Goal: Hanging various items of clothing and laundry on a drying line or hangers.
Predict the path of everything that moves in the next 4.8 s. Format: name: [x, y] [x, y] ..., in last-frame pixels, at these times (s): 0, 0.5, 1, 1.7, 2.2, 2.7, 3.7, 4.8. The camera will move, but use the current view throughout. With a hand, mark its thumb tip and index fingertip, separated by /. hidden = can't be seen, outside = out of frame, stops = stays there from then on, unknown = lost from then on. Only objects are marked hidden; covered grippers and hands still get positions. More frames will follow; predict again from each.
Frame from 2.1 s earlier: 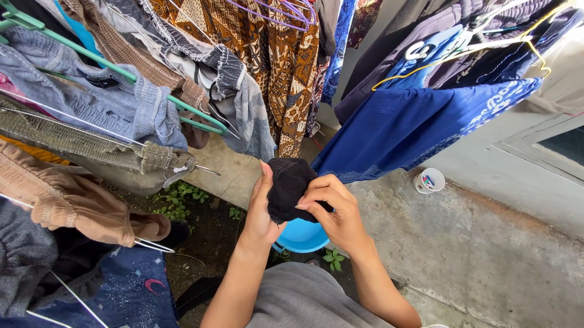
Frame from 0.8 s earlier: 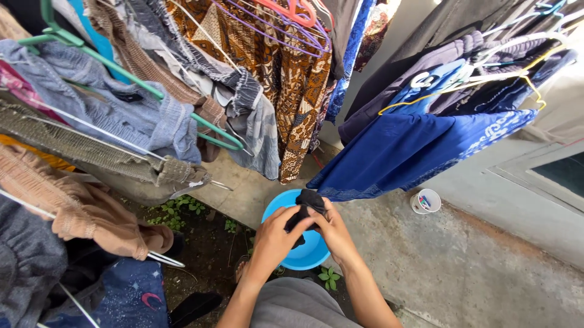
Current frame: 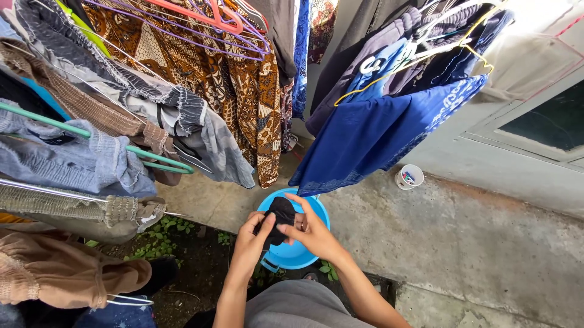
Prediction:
black sock: [282, 213] [278, 228] [282, 205] [277, 200] [270, 208] [276, 206] [278, 219] [270, 196]
black sock: hidden hidden hidden [271, 232] [244, 235] [276, 236] hidden [266, 237]
left hand: [270, 218]/[276, 223] [278, 221]/[280, 230] [268, 189]/[262, 199] [266, 208]/[274, 202] [254, 202]/[258, 203] [264, 190]/[271, 194] [259, 190]/[261, 192] [235, 203]/[242, 202]
right hand: [281, 231]/[284, 199] [288, 232]/[276, 217] [294, 218]/[281, 203] [292, 202]/[289, 185] [288, 212]/[277, 204] [291, 212]/[277, 196] [289, 207]/[273, 211] [294, 204]/[282, 193]

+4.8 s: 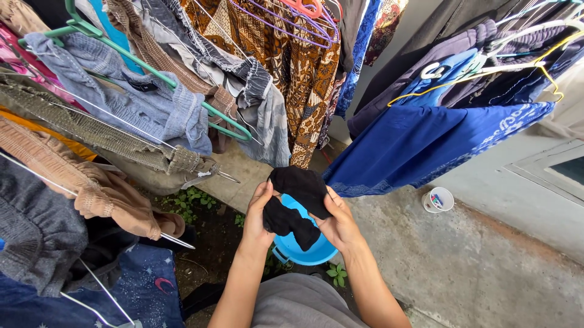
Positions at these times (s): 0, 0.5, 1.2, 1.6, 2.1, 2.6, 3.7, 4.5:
black sock: [302, 185] [306, 198] [294, 187] [292, 189] [301, 182] [309, 196] [330, 196] [313, 203]
black sock: [290, 223] [294, 230] [284, 218] [284, 224] [289, 222] [284, 225] [291, 221] [301, 229]
left hand: [267, 184]/[274, 185] [278, 186]/[287, 181] [280, 181]/[285, 181] [272, 181]/[276, 183] [293, 191]/[284, 186] [275, 179]/[277, 190] [314, 195]/[309, 179] [296, 196]/[303, 194]
right hand: [324, 197]/[314, 184] [334, 192]/[320, 188] [306, 191]/[304, 180] [314, 181]/[307, 177] [316, 181]/[311, 175] [323, 199]/[324, 192] [325, 189]/[330, 180] [331, 197]/[329, 191]

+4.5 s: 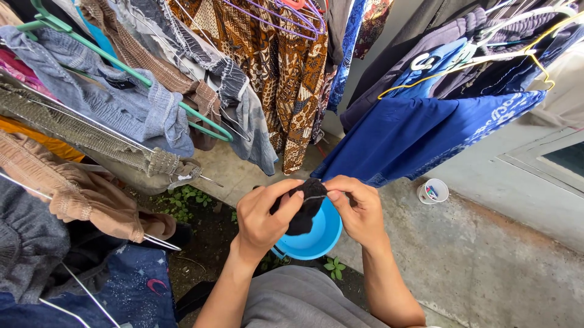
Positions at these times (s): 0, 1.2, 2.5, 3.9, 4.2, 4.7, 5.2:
black sock: [308, 199] [313, 188] [321, 192] [314, 188] [296, 166] outside outside
black sock: [297, 226] hidden [298, 234] [298, 227] [277, 217] [247, 246] [198, 214]
left hand: [291, 192]/[298, 190] [289, 183]/[284, 175] [316, 194]/[308, 179] [297, 176]/[299, 177] [277, 165]/[277, 155] [261, 203]/[262, 193] [240, 232]/[244, 224]
right hand: [327, 192]/[325, 186] [338, 178]/[341, 173] [327, 174]/[328, 167] [325, 168]/[325, 164] [307, 165]/[305, 154] outside outside

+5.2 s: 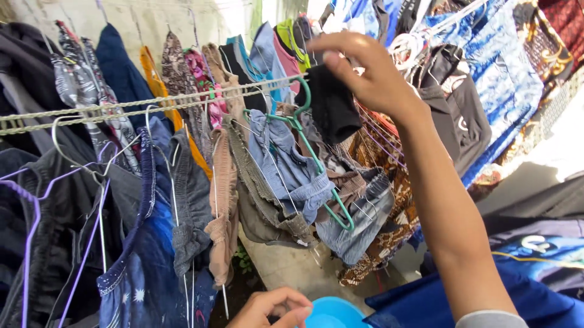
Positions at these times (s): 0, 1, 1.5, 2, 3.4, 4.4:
black sock: [332, 105] [343, 84] [343, 84] [343, 84] [334, 116] hidden
black sock: [292, 275] [260, 127] [260, 73] [292, 68] [276, 132] hidden
bunch of pink and purple plastic hangers: [383, 123] [383, 123] [383, 123] [383, 123] [375, 92] [430, 160]
right hand: [327, 60]/[318, 49] [280, 156]/[261, 133] [298, 115]/[296, 89] [324, 102]/[339, 76] [382, 132]/[399, 105] [387, 205]/[406, 178]

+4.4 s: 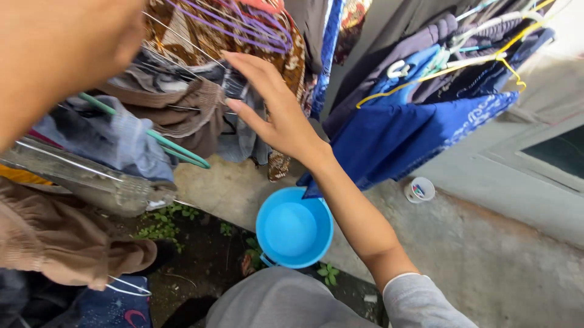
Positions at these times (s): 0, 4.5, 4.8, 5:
blue plastic basin: [294, 228] hidden outside outside

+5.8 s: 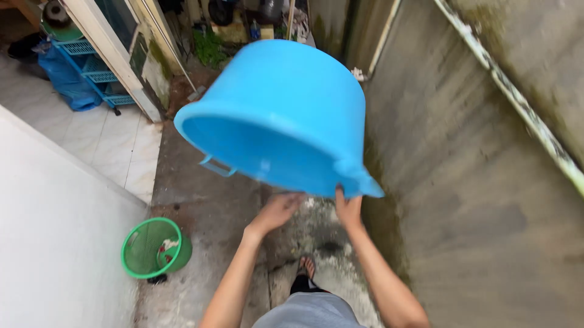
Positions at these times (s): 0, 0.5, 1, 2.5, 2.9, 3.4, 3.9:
blue plastic basin: [278, 118] [235, 74] [208, 17] outside outside outside [239, 18]
left hand: [302, 213]/[305, 209] [200, 114]/[206, 101] [161, 44]/[181, 42] outside outside outside [245, 46]/[229, 48]
right hand: [338, 188]/[346, 173] [288, 75]/[273, 51] [256, 29]/[261, 17] outside outside outside [258, 11]/[261, 19]

